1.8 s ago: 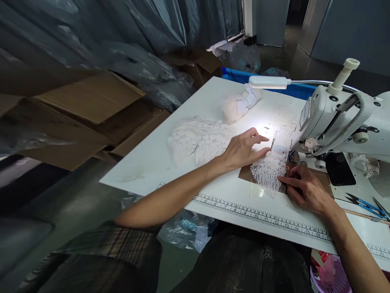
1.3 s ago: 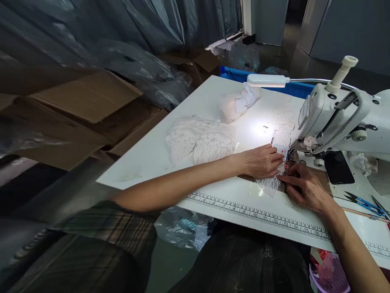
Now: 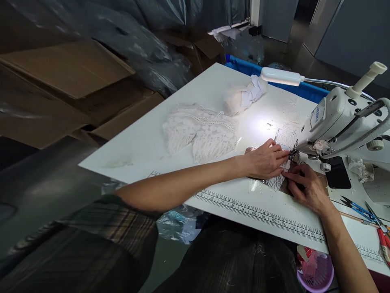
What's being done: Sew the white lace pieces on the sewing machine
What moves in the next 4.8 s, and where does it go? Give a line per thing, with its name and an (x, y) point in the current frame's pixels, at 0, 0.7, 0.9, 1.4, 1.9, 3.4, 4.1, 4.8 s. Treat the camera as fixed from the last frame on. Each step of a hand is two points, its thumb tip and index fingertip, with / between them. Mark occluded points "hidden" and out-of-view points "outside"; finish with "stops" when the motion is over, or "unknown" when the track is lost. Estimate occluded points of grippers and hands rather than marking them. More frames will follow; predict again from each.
white lace piece: (274, 177) (280, 176) (280, 175) (281, 168) (281, 159) (280, 156) (282, 152) (283, 151)
left hand: (283, 168)/(286, 161) (283, 171)/(285, 167) (283, 168)/(285, 164) (286, 162)/(288, 154) (280, 173)/(281, 169) (282, 172)/(280, 174) (281, 178)/(276, 175) (281, 180)/(282, 169)
right hand: (291, 179)/(280, 175) (291, 177)/(281, 170) (292, 175)/(284, 167) (294, 172)/(287, 161) (303, 169)/(297, 159) (295, 176)/(286, 164) (294, 176)/(284, 168) (294, 173)/(285, 161)

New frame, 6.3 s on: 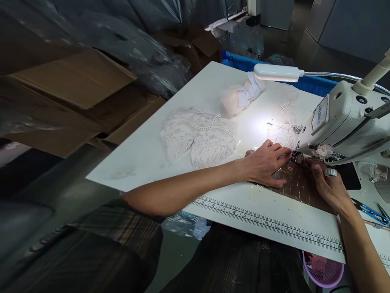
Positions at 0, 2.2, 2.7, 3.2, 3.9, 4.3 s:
white lace piece: (282, 138) (285, 143) (285, 143) (285, 143) (285, 143) (290, 135)
white lace piece: (201, 133) (201, 133) (201, 133) (197, 134) (279, 215) (282, 176)

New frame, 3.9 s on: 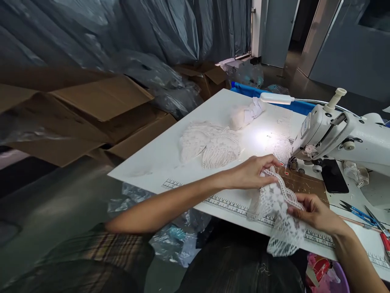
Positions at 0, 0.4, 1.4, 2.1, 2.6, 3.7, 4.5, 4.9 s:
white lace piece: (277, 210) (280, 180) (275, 180) (273, 182) (273, 177) (272, 180) stops
left hand: (278, 180)/(280, 170) (285, 150)/(285, 151) (280, 180)/(279, 164) (272, 170)/(269, 168) (270, 174)/(272, 161) (271, 177)/(270, 163) (273, 180)/(271, 163) (273, 181)/(271, 163)
right hand: (285, 211)/(285, 212) (300, 173)/(298, 178) (286, 172)/(284, 170) (289, 181)/(280, 171) (290, 181)/(282, 170) (290, 180)/(282, 169) (296, 185)/(285, 178) (294, 188)/(282, 181)

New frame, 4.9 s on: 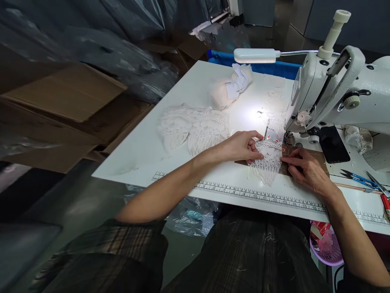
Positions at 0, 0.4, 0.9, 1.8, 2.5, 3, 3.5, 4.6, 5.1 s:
white lace piece: (267, 160) (267, 159) (268, 160) (270, 166) (273, 159) (273, 158) (273, 157) (274, 156) (276, 153)
left hand: (267, 159)/(264, 141) (266, 160)/(265, 142) (264, 159)/(264, 142) (278, 160)/(280, 161) (277, 151)/(283, 144) (278, 151)/(284, 142) (278, 151)/(284, 142) (278, 153)/(283, 149) (278, 150)/(284, 145)
right hand: (290, 164)/(278, 159) (292, 163)/(278, 158) (289, 169)/(275, 167) (288, 170)/(274, 166) (287, 161)/(277, 155) (287, 160)/(278, 154) (288, 159)/(278, 154) (287, 159)/(278, 153) (287, 156)/(280, 148)

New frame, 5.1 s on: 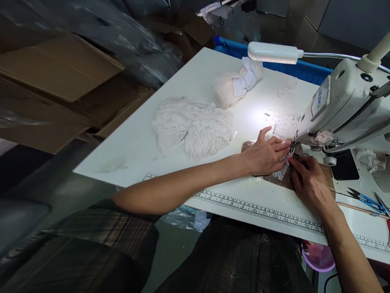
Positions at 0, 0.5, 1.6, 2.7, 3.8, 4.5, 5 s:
white lace piece: (282, 163) (285, 160) (284, 154) (286, 154) (285, 152) (284, 143) (283, 137)
left hand: (284, 160)/(291, 155) (287, 156)/(292, 147) (282, 171)/(280, 167) (282, 167)/(283, 171) (283, 167)/(277, 171) (279, 173)/(282, 169) (280, 172)/(285, 161)
right hand: (294, 169)/(286, 158) (296, 167)/(290, 153) (304, 166)/(295, 163) (302, 161)/(294, 152) (299, 167)/(287, 158) (296, 167)/(286, 156) (296, 166)/(288, 155)

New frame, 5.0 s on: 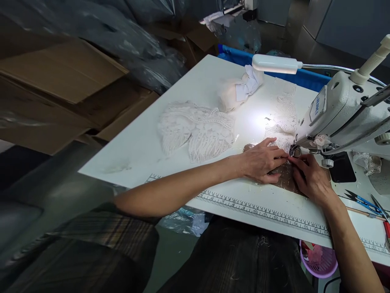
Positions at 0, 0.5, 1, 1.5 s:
white lace piece: (283, 141) (282, 138) (282, 133) (286, 130)
left hand: (280, 174)/(285, 164) (283, 172)/(287, 160) (283, 172)/(290, 154) (285, 162)/(294, 141)
right hand: (295, 168)/(287, 157) (295, 168)/(287, 157) (310, 156)/(299, 161) (302, 163)/(297, 157)

